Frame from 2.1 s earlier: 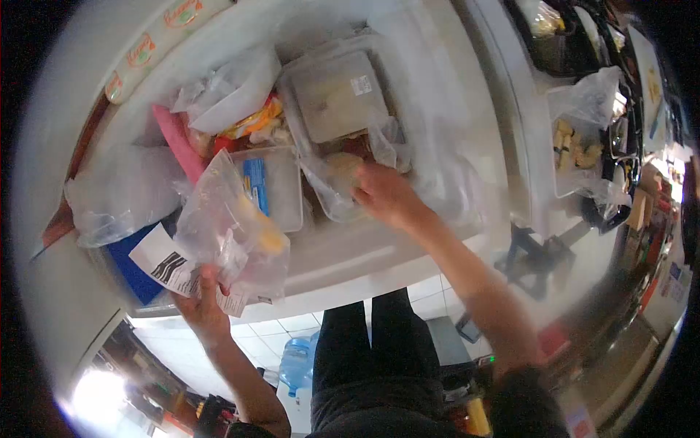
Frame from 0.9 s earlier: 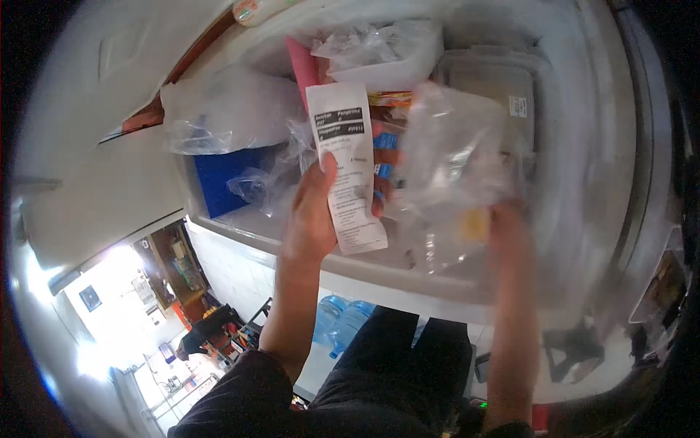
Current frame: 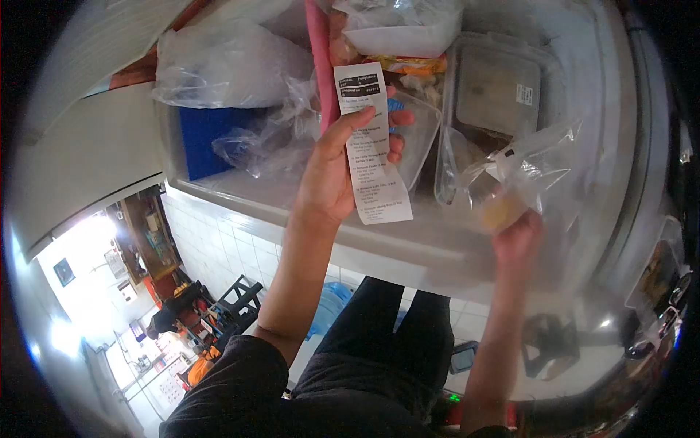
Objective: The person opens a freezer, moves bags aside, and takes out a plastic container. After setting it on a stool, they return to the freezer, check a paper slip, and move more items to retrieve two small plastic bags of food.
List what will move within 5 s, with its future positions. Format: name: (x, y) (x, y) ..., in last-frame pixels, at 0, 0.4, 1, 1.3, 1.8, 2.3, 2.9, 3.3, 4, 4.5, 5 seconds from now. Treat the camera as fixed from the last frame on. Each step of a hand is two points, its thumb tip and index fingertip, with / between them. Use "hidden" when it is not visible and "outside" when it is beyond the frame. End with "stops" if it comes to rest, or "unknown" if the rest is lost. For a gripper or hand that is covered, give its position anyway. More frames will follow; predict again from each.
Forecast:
white printed paper slip: (371, 143) (354, 141) (283, 141) (303, 142) (298, 121) (283, 132) (262, 138) (258, 151) (237, 176) (225, 166) (290, 122)
clear zip bag with a little yellow food: (514, 181) (449, 167) (354, 163) (377, 164) (371, 144) (352, 143) (337, 147) (330, 155) (297, 162) (289, 152) (315, 94)
square lidded container with white label: (497, 93) (497, 93) (497, 93) (497, 93) (497, 93) (497, 90) (493, 88) (495, 92) (575, 154) (417, 212) (377, 143)
small clear bag of pale food pieces: hidden hidden (505, 171) (490, 172) (509, 176) (498, 164) stops
left hand: (366, 106)/(390, 90) (376, 157)/(370, 138) (322, 178)/(301, 156) (340, 174)/(321, 147) (333, 155)/(306, 132) (314, 157)/(292, 144) (302, 170)/(274, 149) (296, 175)/(271, 158) (271, 191)/(257, 178) (254, 179)/(242, 168) (313, 129)/(291, 119)
right hand: (531, 203)/(517, 183) (480, 193)/(478, 185) (494, 162)/(504, 153) (461, 178)/(462, 174) (515, 198)/(521, 180) (523, 114)/(526, 120) (525, 117)/(521, 121) (508, 110)/(513, 110) (588, 227)/(583, 206) (470, 264)/(468, 245) (389, 195)/(389, 188)

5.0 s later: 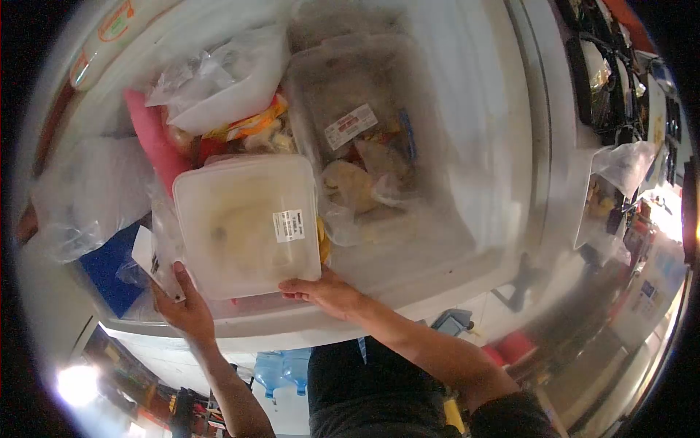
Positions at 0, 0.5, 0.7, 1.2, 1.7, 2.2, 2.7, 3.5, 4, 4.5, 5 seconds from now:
white printed paper slip: (156, 263) (173, 230) (171, 238) (170, 238) (171, 239) (169, 236) (169, 233) (166, 232) (166, 223) stops
clear zip bag with a little yellow food: (163, 219) (167, 188) (166, 190) (165, 194) (165, 197) (163, 194) hidden hidden hidden hidden hidden
square lidded container with white label: (248, 226) (245, 209) (243, 213) (248, 218) (250, 219) (249, 221) (253, 218) (252, 219) (250, 214) stops
clear food bag with red-and-white label: (352, 118) (352, 118) (342, 125) (388, 150) (386, 156) (354, 100) (354, 100) (357, 108) (347, 117) (345, 96) (351, 111)
small clear bag of pale food pieces: (385, 170) (385, 170) (385, 170) (374, 166) (362, 161) (349, 156) (363, 167) (371, 192) hidden hidden hidden
left hand: (179, 261)/(157, 256) (204, 227)/(178, 222) (203, 234)/(178, 229) (200, 237)/(174, 233) (201, 242)/(174, 231) (203, 237)/(173, 234) (203, 235)/(174, 230) (201, 237)/(162, 237) (200, 231)/(176, 222) stops
right hand: (284, 283)/(282, 263) (358, 224)/(360, 215) (341, 108)/(354, 94) (406, 175)/(387, 159) (410, 175)/(400, 149) (343, 162)/(345, 136) (364, 154)/(355, 145) (359, 136)/(373, 102) (383, 101)/(377, 91) (362, 28)/(373, 23) (349, 99)/(353, 79)

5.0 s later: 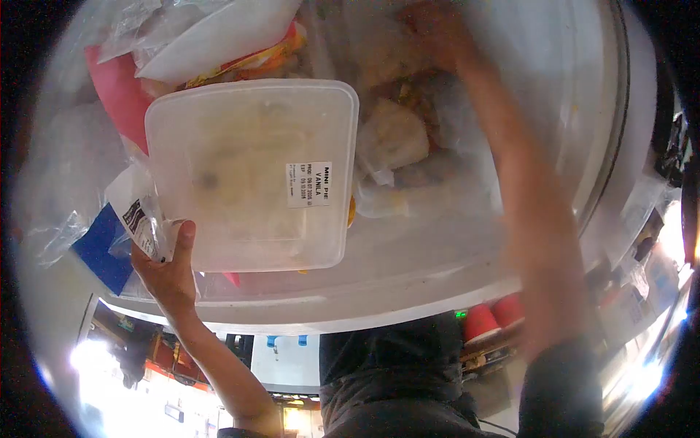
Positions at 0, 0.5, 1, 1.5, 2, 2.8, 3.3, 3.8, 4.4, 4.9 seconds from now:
white printed paper slip: (139, 214) (139, 215) (143, 211) (139, 208) (136, 210) (141, 199) (133, 218) (149, 202) (168, 213) (64, 313)
clear zip bag with a little yellow food: hidden hidden hidden hidden hidden hidden (146, 176) (148, 179) (151, 183) (105, 261)
square lidded container with white label: (252, 175) (240, 173) (243, 167) (236, 168) (236, 169) (236, 168) (258, 167) (248, 163) (269, 146) (420, 145)
clear food bag with red-and-white label: (388, 49) (378, 53) (382, 60) (414, 61) stops
yellow breaded food piece: hidden hidden hidden hidden (590, 220) (646, 221) (646, 221) (646, 221) hidden hidden
left hand: (188, 219)/(157, 208) (180, 219)/(150, 214) (186, 216)/(162, 209) (183, 218)/(153, 207) (183, 215)/(153, 202) (174, 227)/(150, 209) (168, 220)/(159, 217) (179, 222)/(156, 208) (192, 227)/(174, 214) (83, 316)/(78, 297)
right hand: (388, 34)/(393, 10) (385, 77)/(384, 67) (397, 98)/(390, 86) (411, 100)/(406, 84) (616, 243)/(632, 205) (632, 275)/(642, 265) (330, 186)/(338, 124) (312, 181)/(321, 112) (343, 155)/(332, 90) (469, 176)/(475, 123)

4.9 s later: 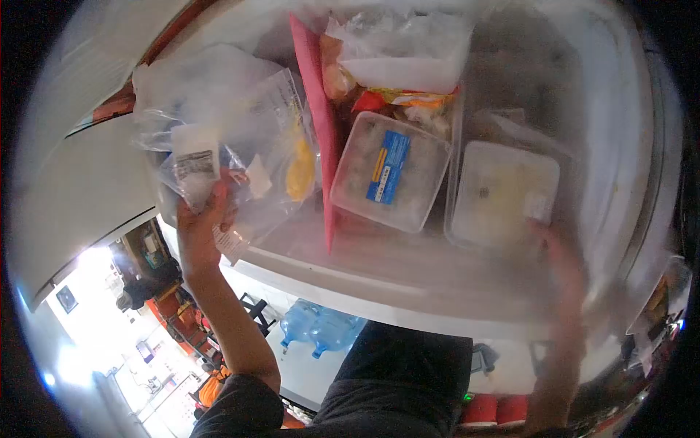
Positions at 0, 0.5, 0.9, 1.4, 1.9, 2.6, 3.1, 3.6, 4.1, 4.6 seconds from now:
white printed paper slip: (197, 168) (376, 201) (294, 147) (288, 225) (275, 248) (272, 250) (271, 253) stops
clear zip bag with a little yellow food: (257, 164) (411, 227) (571, 139) (496, 99) (496, 99) hidden hidden hidden hidden hidden
square lidded container with white label: (504, 197) (488, 186) stops
square lidded container with blue label: (390, 171) (390, 171) (390, 171) (383, 173) (410, 179) (524, 122) stops
square lidded container with blue label: hidden hidden hidden hidden hidden (334, 199) (334, 199) (334, 199) (391, 197) (461, 226)
translucent plastic lid: hidden hidden hidden hidden hidden (369, 155) (377, 176) (400, 217) hidden hidden
left hand: (221, 180)/(220, 168) (363, 244)/(348, 205) (328, 169)/(319, 157) (306, 237)/(303, 217) (282, 261)/(291, 233) (258, 270)/(282, 231) (255, 275)/(280, 231) stops
right hand: (532, 224)/(544, 191) (486, 216)/(512, 136) (580, 175)/(569, 174) (408, 199)/(415, 195) (440, 202)/(452, 186) (437, 200)/(449, 178) (372, 189)/(372, 152) (419, 223)/(410, 202) (402, 195)/(382, 163) (518, 214)/(511, 176)

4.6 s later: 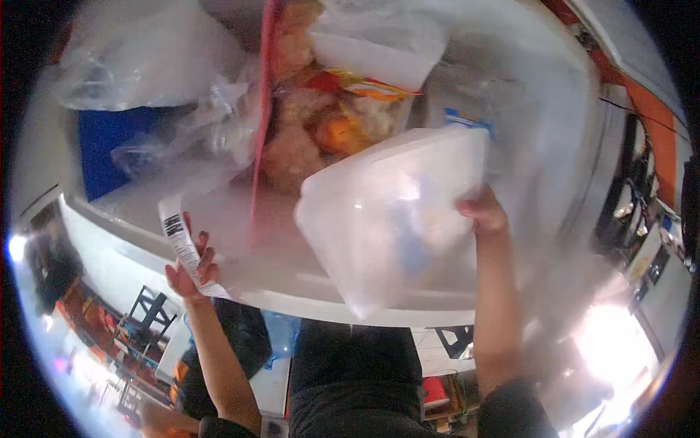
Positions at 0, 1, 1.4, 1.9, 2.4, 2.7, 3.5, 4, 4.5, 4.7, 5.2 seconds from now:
white printed paper slip: (183, 243) (183, 244) (182, 245) (182, 243) (182, 242) (182, 241) (181, 240) (180, 238) (180, 241) (234, 217) (251, 164)
square lidded container with blue label: (394, 214) (489, 122) (477, 117) stops
white tub holding plastic bags: (377, 46) (377, 46) (376, 49) (475, 92) (441, 245) (455, 216) (411, 130) stops
clear bag of large breaded nuggets: hidden hidden hidden (343, 48) (343, 48) (343, 48) (345, 41) (329, 49) (434, 41) (373, 153) (331, 191)
left hand: (166, 265)/(185, 212) (169, 265)/(186, 210) (165, 264)/(187, 211) (164, 266)/(186, 211) (167, 264)/(187, 210) (165, 264)/(186, 211) (162, 261)/(189, 212) (162, 262)/(188, 211) (162, 263)/(186, 213) (221, 236)/(244, 218) (269, 238)/(274, 205)
right hand: (456, 204)/(446, 170) (516, 103)/(538, 106) (424, 59)/(408, 67) (524, 174)/(504, 156) (480, 285)/(483, 258) (477, 254)/(473, 246) (331, 40)/(342, 31) (329, 49)/(346, 37) (474, 61)/(487, 41) (399, 211)/(398, 222) (370, 294)/(390, 260)

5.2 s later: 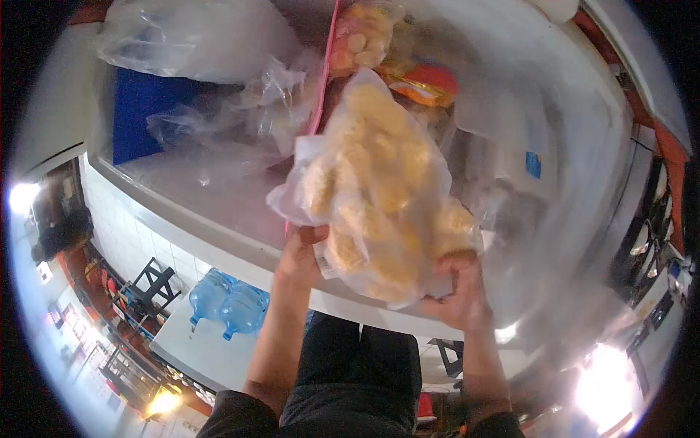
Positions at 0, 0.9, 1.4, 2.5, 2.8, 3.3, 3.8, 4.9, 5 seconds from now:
white printed paper slip: (310, 151) (226, 223) (232, 223) (229, 220) (229, 218) (234, 209) (350, 288) (287, 256) (282, 257)
clear bag of large breaded nuggets: (377, 192) (509, 248) (369, 197) (389, 189) (389, 189) (389, 189) (389, 189) hidden hidden
clear bag of round yellow and pink pieces: (361, 38) (361, 38) (361, 38) (349, 108) (362, 114) stops
small labeled bag of orange food: hidden hidden hidden (376, 19) (371, 36) (437, 19) (400, 254) (350, 200) (348, 203)
left hand: (320, 228)/(324, 196) (204, 249)/(238, 197) (199, 255)/(243, 199) (198, 251)/(238, 198) (197, 247)/(240, 196) (218, 236)/(250, 195) (329, 269)/(343, 263) (291, 253)/(295, 243) (286, 253)/(290, 242)
right hand: (408, 296)/(435, 265) (511, 276)/(518, 271) (443, 263)/(461, 201) (381, 77)/(376, 60) (390, 23)/(403, 23) (450, 71)/(465, 38) (442, 272)/(421, 214) (398, 59)/(412, 55) (392, 62)/(398, 63)

